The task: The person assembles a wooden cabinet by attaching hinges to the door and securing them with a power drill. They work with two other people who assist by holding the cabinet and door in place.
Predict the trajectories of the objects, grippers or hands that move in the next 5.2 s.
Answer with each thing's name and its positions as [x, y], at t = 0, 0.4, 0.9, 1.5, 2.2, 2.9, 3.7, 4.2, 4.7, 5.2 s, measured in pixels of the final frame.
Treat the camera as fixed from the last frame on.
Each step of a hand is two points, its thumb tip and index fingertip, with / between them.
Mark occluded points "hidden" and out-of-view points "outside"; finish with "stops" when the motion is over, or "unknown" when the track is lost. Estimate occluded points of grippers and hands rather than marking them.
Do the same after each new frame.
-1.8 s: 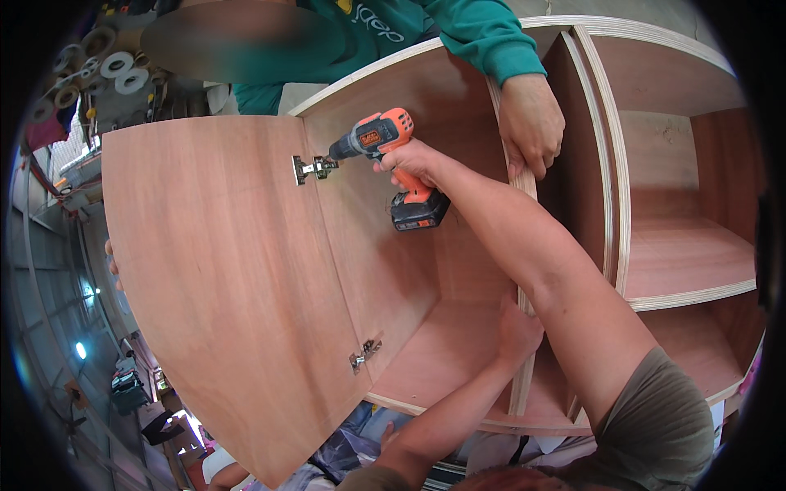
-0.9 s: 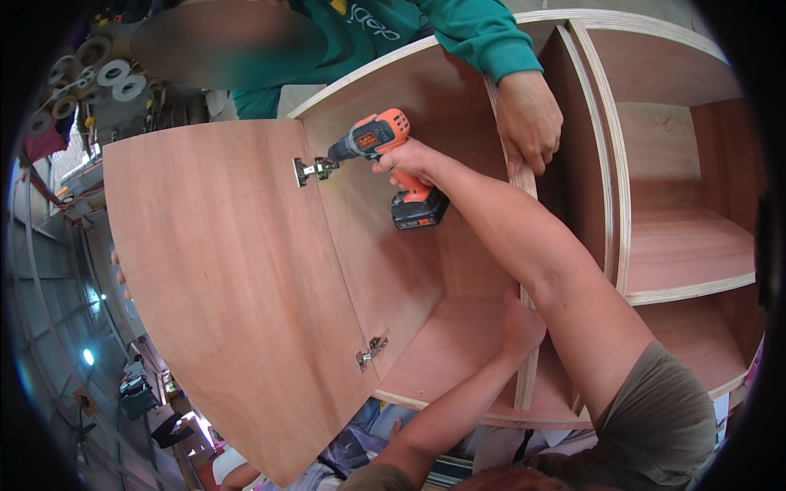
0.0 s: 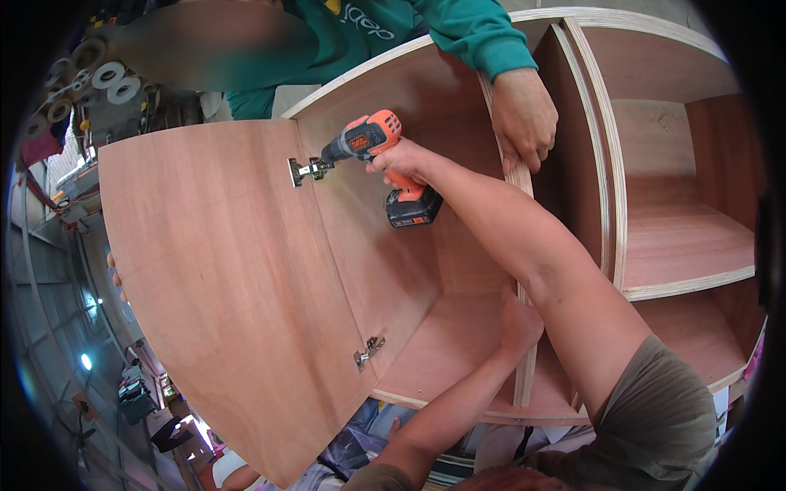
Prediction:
orange and black cordless drill: [386, 152] [382, 153] [402, 183] hidden hidden hidden hidden hidden hidden hidden
left hand: [553, 291]/[521, 267] [549, 287]/[517, 269] [544, 267]/[512, 249] [552, 429]/[524, 413] [543, 445]/[532, 437] [551, 430]/[544, 429] [550, 438]/[542, 431] [548, 439]/[540, 433] [552, 437]/[542, 430] [546, 446]/[533, 437]
right hand: [370, 169]/[369, 159] [372, 169]/[369, 158] [395, 192]/[381, 174] unknown

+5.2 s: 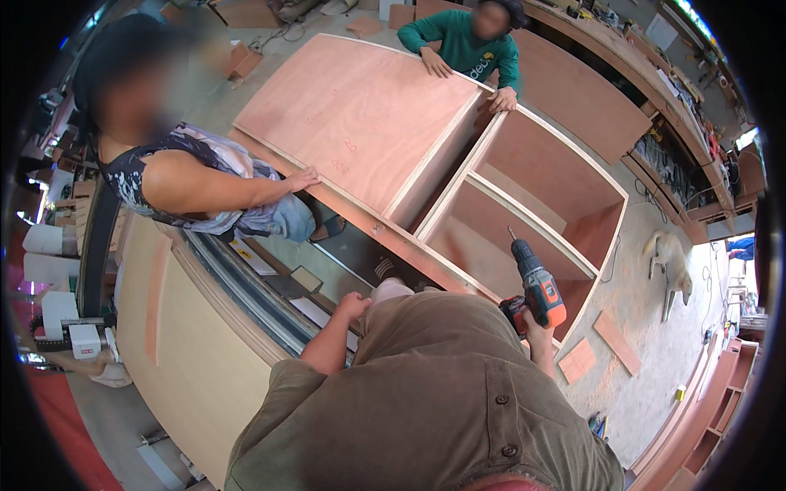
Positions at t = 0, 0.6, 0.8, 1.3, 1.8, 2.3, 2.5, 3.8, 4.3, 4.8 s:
orange and black cordless drill: [537, 291] [537, 291] [537, 287] [532, 277] [526, 271] [529, 277] [526, 276] [305, 298] [216, 376] [215, 382]
left hand: [370, 301]/[359, 297] [369, 306]/[359, 303] [369, 306]/[359, 303] [367, 300]/[356, 298] [367, 301]/[358, 301] [371, 302]/[362, 302] [376, 294]/[369, 294] [308, 321]/[279, 312] [217, 383]/[206, 393] [212, 387]/[207, 396]
right hand: [525, 312]/[529, 299] [524, 312]/[527, 301] [523, 307]/[527, 296] [519, 296]/[523, 286] [515, 293]/[519, 284] [519, 298]/[523, 286] [518, 298]/[522, 285] [467, 246]/[454, 216] [492, 234]/[485, 215] [490, 235]/[484, 215]

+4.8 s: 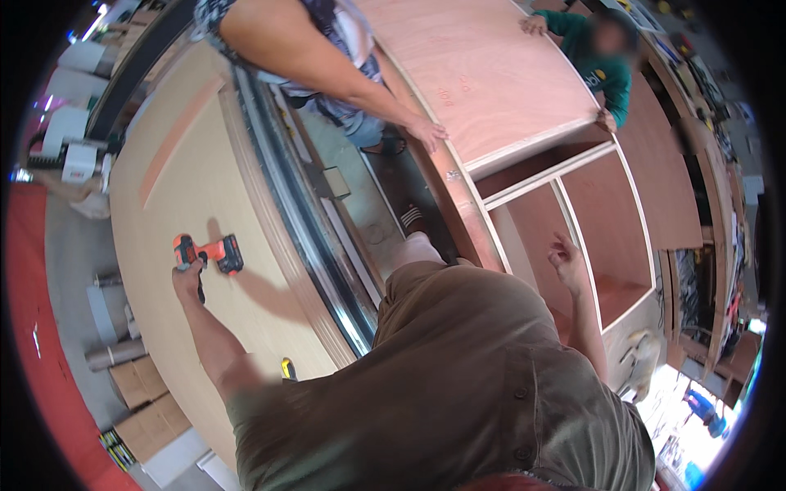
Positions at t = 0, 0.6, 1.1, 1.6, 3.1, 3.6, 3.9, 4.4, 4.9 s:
left hand: [200, 261]/[189, 268] [198, 258]/[165, 256] [199, 259]/[164, 255] [210, 221]/[175, 218] [385, 258]/[376, 250] [379, 264]/[370, 255] [379, 261]/[370, 251] stops
right hand: [553, 255]/[557, 234] [536, 280]/[543, 262] [516, 321]/[522, 313] [521, 310]/[526, 303] [504, 323]/[509, 317] stops

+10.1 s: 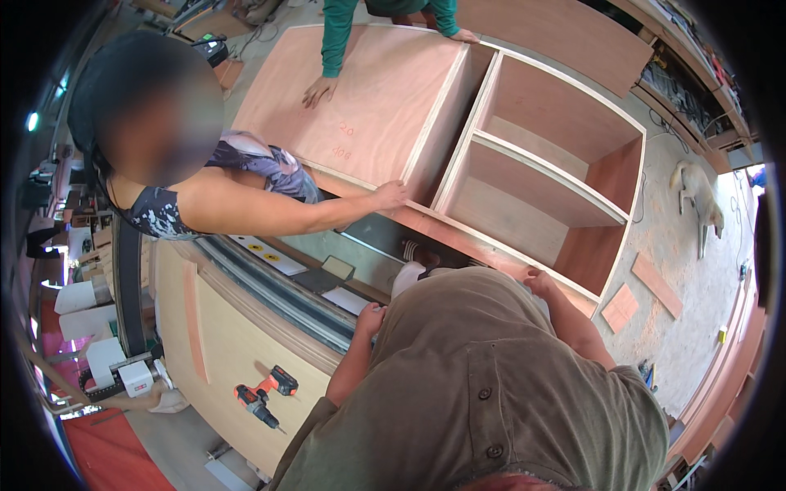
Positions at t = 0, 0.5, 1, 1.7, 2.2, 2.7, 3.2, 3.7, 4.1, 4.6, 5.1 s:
right hand: [526, 282]/[529, 271] [525, 279]/[529, 268] [525, 280]/[530, 272] [524, 281]/[529, 274] [522, 279]/[527, 271] [521, 277]/[526, 269] [521, 273]/[525, 264] [521, 274]/[525, 265] [521, 276]/[523, 266] [519, 274]/[521, 265] [516, 266]/[515, 260]

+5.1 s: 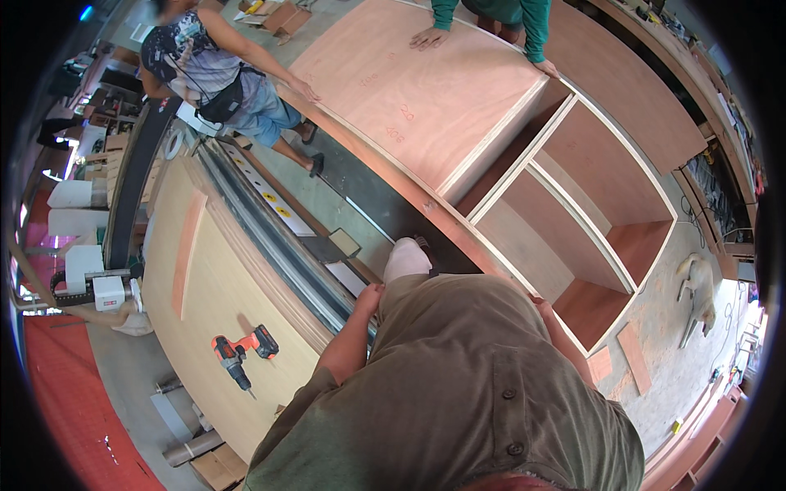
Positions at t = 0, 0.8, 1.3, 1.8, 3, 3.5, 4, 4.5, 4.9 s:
left hand: [385, 284]/[382, 289] [338, 197]/[332, 202] [335, 202]/[333, 203] [320, 205]/[316, 205] [343, 201]/[340, 197] [344, 172]/[343, 170] [326, 129]/[325, 124] [334, 121]/[334, 110] [325, 133]/[324, 120]
right hand: [526, 304]/[526, 297] [448, 262]/[452, 265] [428, 227]/[435, 213] [439, 229]/[438, 218] [472, 266]/[484, 249] [441, 218]/[454, 214] [401, 215]/[416, 216] [394, 235]/[407, 241] [398, 229]/[409, 237]

